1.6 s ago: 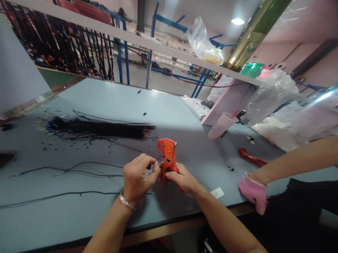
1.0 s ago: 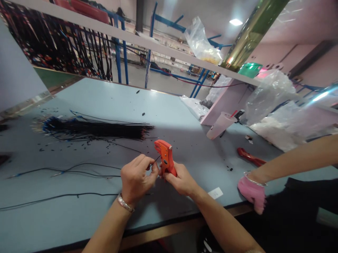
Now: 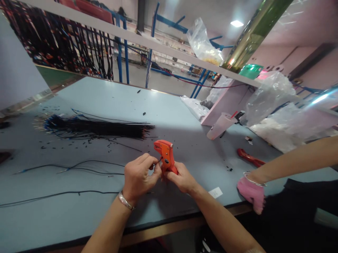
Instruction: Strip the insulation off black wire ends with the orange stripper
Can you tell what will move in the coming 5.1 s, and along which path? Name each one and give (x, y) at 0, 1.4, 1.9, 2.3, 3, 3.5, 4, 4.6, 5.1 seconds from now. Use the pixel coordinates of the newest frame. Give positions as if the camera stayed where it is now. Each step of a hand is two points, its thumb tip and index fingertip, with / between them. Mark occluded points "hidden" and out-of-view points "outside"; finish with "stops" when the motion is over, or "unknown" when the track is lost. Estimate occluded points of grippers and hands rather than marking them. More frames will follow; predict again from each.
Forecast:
orange wire stripper: (167, 160) (165, 159) (165, 157) (165, 157) (167, 156) (168, 156) (171, 155) (181, 148) (183, 147)
left hand: (155, 163)/(156, 168) (154, 161)/(155, 164) (155, 160)/(156, 163) (155, 159)/(155, 163) (157, 159)/(157, 163) (157, 159)/(158, 161) (150, 156)/(152, 158) (151, 156)/(152, 158) (153, 161)/(154, 163)
right hand: (167, 176)/(165, 173) (158, 171)/(166, 175) (160, 167)/(165, 173) (159, 168)/(163, 170) (163, 166)/(166, 173) (164, 165)/(165, 171) (168, 164)/(164, 165) (177, 157)/(172, 158) (179, 156)/(174, 157)

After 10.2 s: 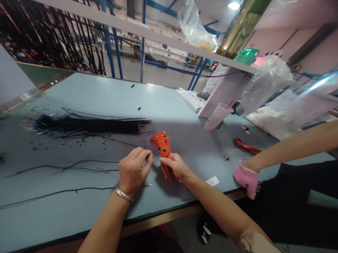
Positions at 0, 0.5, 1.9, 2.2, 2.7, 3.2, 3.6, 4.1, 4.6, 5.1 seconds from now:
black wire with blue terminal: (104, 162) (104, 161) (105, 161) (104, 162) (103, 163) (103, 164) (102, 164) (99, 171) stops
left hand: (150, 154)/(151, 156) (150, 153)/(151, 156) (148, 153)/(149, 155) (147, 153)/(148, 156) (147, 154)/(148, 156) (147, 152)/(147, 156) (138, 148)/(137, 151) (138, 147)/(138, 150) (137, 147)/(137, 150) (135, 149)/(135, 155)
right hand: (159, 159)/(164, 166) (158, 158)/(165, 166) (157, 159)/(163, 165) (158, 160)/(161, 164) (159, 162)/(162, 166) (157, 159)/(160, 162) (161, 156)/(161, 158) (164, 160)/(160, 160) (163, 164)/(160, 164) (168, 167)/(161, 168)

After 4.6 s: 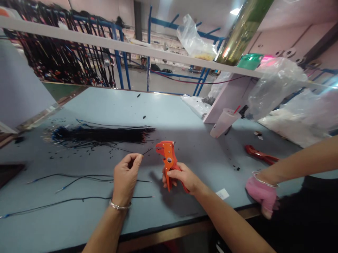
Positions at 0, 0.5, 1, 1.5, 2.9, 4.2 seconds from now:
orange wire stripper: (170, 161) (171, 163) (169, 168) (169, 169) (169, 162) (169, 163)
black wire with blue terminal: (105, 181) (103, 180) (106, 175) (106, 174) (102, 174) (103, 175)
left hand: (142, 156)/(141, 159) (139, 158)/(140, 164) (144, 162)/(140, 170) (143, 162)/(140, 170) (143, 159)/(142, 162) (142, 160)/(142, 162)
right hand: (167, 174)/(165, 173) (172, 177)/(165, 178) (172, 184)/(165, 187) (169, 182)/(168, 187) (168, 173)/(168, 179) (170, 176)/(165, 178)

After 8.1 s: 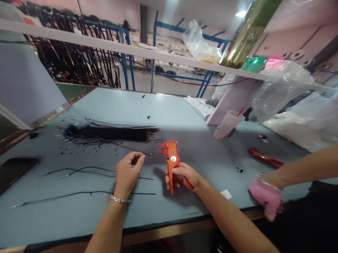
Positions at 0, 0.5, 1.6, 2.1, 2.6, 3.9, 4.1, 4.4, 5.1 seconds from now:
orange wire stripper: (173, 161) (172, 161) (167, 164) (167, 164) (167, 164) (175, 159) stops
black wire with blue terminal: (108, 169) (108, 169) (111, 168) (111, 168) (111, 169) (106, 167) (109, 166) (113, 167) (117, 169)
left hand: (144, 156)/(144, 158) (144, 156)/(143, 158) (147, 159)/(149, 159) (149, 159)/(150, 160) (150, 159)/(151, 160) (142, 155)/(142, 156) (144, 156)/(145, 157) (150, 161)/(150, 162) (153, 160)/(152, 165)
right hand: (172, 171)/(167, 173) (171, 172)/(167, 175) (164, 176)/(166, 177) (166, 175)/(167, 179) (165, 174)/(169, 179) (173, 171)/(169, 172) (171, 172)/(168, 172) (170, 171)/(167, 169) (171, 170)/(170, 168)

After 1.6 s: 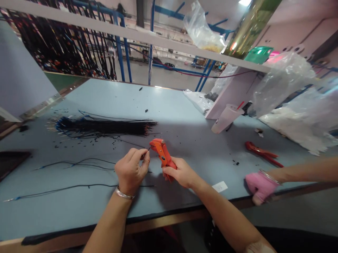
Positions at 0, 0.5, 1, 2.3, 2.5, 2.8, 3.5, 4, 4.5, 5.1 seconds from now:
orange wire stripper: (165, 157) (165, 158) (165, 157) (173, 153) (171, 154) (172, 152) (173, 152) (171, 153) stops
black wire with blue terminal: (108, 162) (108, 162) (109, 163) (103, 160) (106, 160) (110, 161) (114, 163) (117, 164) stops
left hand: (146, 153)/(147, 153) (147, 153)/(148, 154) (148, 153)/(149, 154) (140, 149)/(140, 150) (143, 150)/(143, 151) (148, 154)/(148, 156) (151, 153)/(150, 159) (155, 154)/(154, 162) stops
right hand: (163, 169)/(164, 170) (164, 169)/(165, 172) (163, 167)/(168, 172) (172, 164)/(167, 165) (170, 166)/(166, 165) (168, 164)/(166, 162) (170, 163)/(168, 161) (168, 167)/(165, 163) (166, 167)/(166, 168) (164, 165)/(166, 168)

